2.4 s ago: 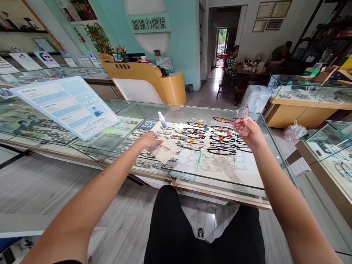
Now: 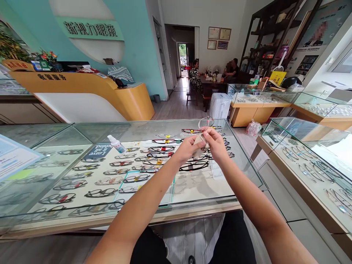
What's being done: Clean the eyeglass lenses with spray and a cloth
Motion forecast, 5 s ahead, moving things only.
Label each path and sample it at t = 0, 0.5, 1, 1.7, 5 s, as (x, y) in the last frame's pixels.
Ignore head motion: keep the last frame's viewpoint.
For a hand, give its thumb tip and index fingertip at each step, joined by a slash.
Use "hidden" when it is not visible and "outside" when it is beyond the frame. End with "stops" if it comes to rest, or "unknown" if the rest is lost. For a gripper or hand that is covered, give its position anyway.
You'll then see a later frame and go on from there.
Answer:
clear pink-framed eyeglasses: (203, 131) (188, 119) (187, 101) (200, 123) (189, 133)
beige cleaning cloth: (199, 144) (193, 130) (193, 119) (200, 138) (190, 149)
left hand: (208, 144)/(204, 143) (197, 128)/(191, 130) (193, 112)/(189, 116) (206, 132)/(202, 132) unknown

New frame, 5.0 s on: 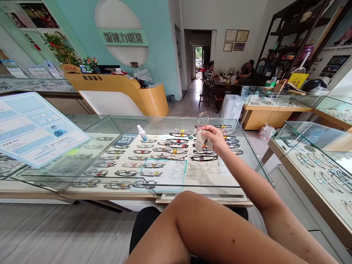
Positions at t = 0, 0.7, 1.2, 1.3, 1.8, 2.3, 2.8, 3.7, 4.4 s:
clear pink-framed eyeglasses: (203, 126) (200, 128) (212, 115) (213, 117) (205, 122) (207, 122) (206, 123) (206, 124) (209, 120)
beige cleaning cloth: (203, 140) (200, 144) (213, 138) (210, 133) (204, 136) stops
right hand: (201, 133)/(202, 130) (198, 137)/(200, 135) (208, 125)/(209, 124) (210, 124)/(211, 122) (203, 128)/(204, 128) (207, 124)/(205, 127) (206, 125)/(203, 128) (208, 124)/(203, 127) (212, 121)/(207, 124)

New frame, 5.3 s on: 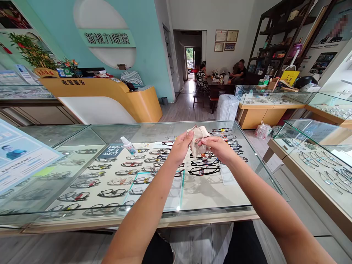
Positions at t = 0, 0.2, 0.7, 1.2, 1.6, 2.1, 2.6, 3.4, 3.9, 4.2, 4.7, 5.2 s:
clear pink-framed eyeglasses: (199, 141) (198, 141) (198, 144) (199, 144) (201, 144) (199, 145) (199, 148) (197, 150) (207, 137) (211, 128) (210, 131) (215, 126)
beige cleaning cloth: (198, 139) (196, 138) (195, 142) (194, 144) (196, 142) (194, 144) (194, 142) (194, 144) (192, 138) (191, 135) (194, 134) (201, 138)
left hand: (193, 131)/(199, 136) (191, 129)/(196, 135) (203, 143)/(199, 139) (194, 130)/(195, 142) (203, 141)/(200, 135) (194, 132)/(195, 142) (202, 139)/(199, 139) (200, 136)/(196, 142) (181, 123)/(191, 126) (177, 124)/(187, 122) (180, 125)/(190, 121) (188, 127)/(198, 129)
right hand: (201, 140)/(198, 145) (199, 141)/(198, 146) (201, 142)/(199, 149) (199, 143)/(198, 151) (202, 143)/(201, 148) (201, 145)/(200, 151) (200, 147)/(197, 152) (199, 148)/(196, 153) (209, 137)/(207, 141) (212, 130)/(208, 133) (212, 129)/(209, 133) (216, 126)/(212, 129)

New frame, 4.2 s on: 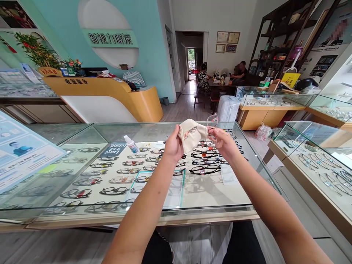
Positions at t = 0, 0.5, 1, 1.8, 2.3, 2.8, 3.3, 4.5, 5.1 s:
clear pink-framed eyeglasses: (212, 128) (211, 131) (216, 127) (218, 127) (216, 127) (213, 129) (205, 142) (200, 147) (210, 133)
beige cleaning cloth: (192, 135) (195, 134) (202, 138) (201, 132) (203, 136) (192, 136) (194, 133) (195, 144) (202, 147)
left hand: (179, 123)/(188, 122) (182, 125)/(192, 121) (190, 127)/(199, 129) (196, 137)/(198, 123) (200, 133)/(201, 133) (190, 128)/(187, 130) (196, 134)/(194, 132) (200, 133)/(194, 142) (202, 135)/(203, 142)
right hand: (213, 130)/(209, 133) (213, 129)/(210, 133) (217, 126)/(213, 129) (220, 123)/(219, 125) (217, 126)/(214, 127) (212, 131)/(209, 134) (204, 141)/(202, 146) (198, 146)/(198, 154) (213, 131)/(208, 137)

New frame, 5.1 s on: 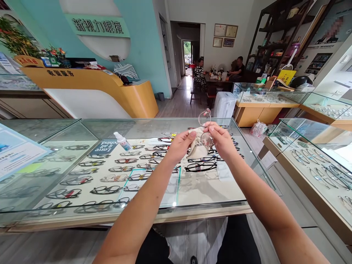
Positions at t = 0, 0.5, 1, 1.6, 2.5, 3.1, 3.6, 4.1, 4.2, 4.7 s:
clear pink-framed eyeglasses: (206, 129) (203, 128) (205, 127) (199, 136) (202, 69) (198, 78) (203, 79) (204, 82) (206, 83) (209, 82)
beige cleaning cloth: (198, 144) (201, 143) (201, 146) (184, 137) (163, 90) (163, 91) (167, 93) (169, 94) (171, 95) (174, 96)
left hand: (197, 132)/(199, 139) (210, 141)/(205, 141) (198, 130)/(201, 140) (202, 137)/(191, 126) (191, 81)/(166, 57) (191, 84)/(170, 73) (194, 88)/(178, 75) (195, 90)/(181, 84) (196, 90)/(182, 84) (201, 93)/(186, 83)
right hand: (209, 127)/(204, 134) (205, 129)/(199, 133) (208, 127)/(203, 131) (207, 132)/(208, 142) (223, 89)/(234, 57) (217, 91)/(223, 75) (217, 91)/(223, 80) (219, 94)/(223, 84) (220, 93)/(224, 82) (225, 93)/(229, 81)

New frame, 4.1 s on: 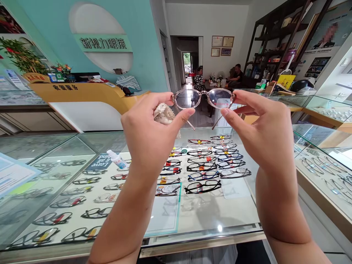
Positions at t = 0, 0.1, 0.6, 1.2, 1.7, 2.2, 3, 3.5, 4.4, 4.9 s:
clear pink-framed eyeglasses: (203, 98) (205, 99) (210, 99) (205, 97) (201, 98) (200, 99) (205, 92) (206, 93) (197, 90) (197, 93)
left hand: (194, 109)/(177, 100) (194, 108)/(178, 100) (200, 111)/(183, 100) (197, 107)/(179, 97) (193, 107)/(174, 93) (192, 107)/(174, 89) (194, 106)/(177, 91) (195, 107)/(179, 92) (195, 103)/(169, 80) (196, 106)/(167, 83)
right hand: (221, 111)/(225, 99) (223, 110)/(226, 97) (229, 111)/(233, 96) (223, 112)/(226, 103) (218, 113)/(217, 109) (218, 114)/(215, 113) (227, 106)/(231, 85) (227, 107)/(232, 88) (229, 104)/(228, 75) (236, 91)/(224, 80)

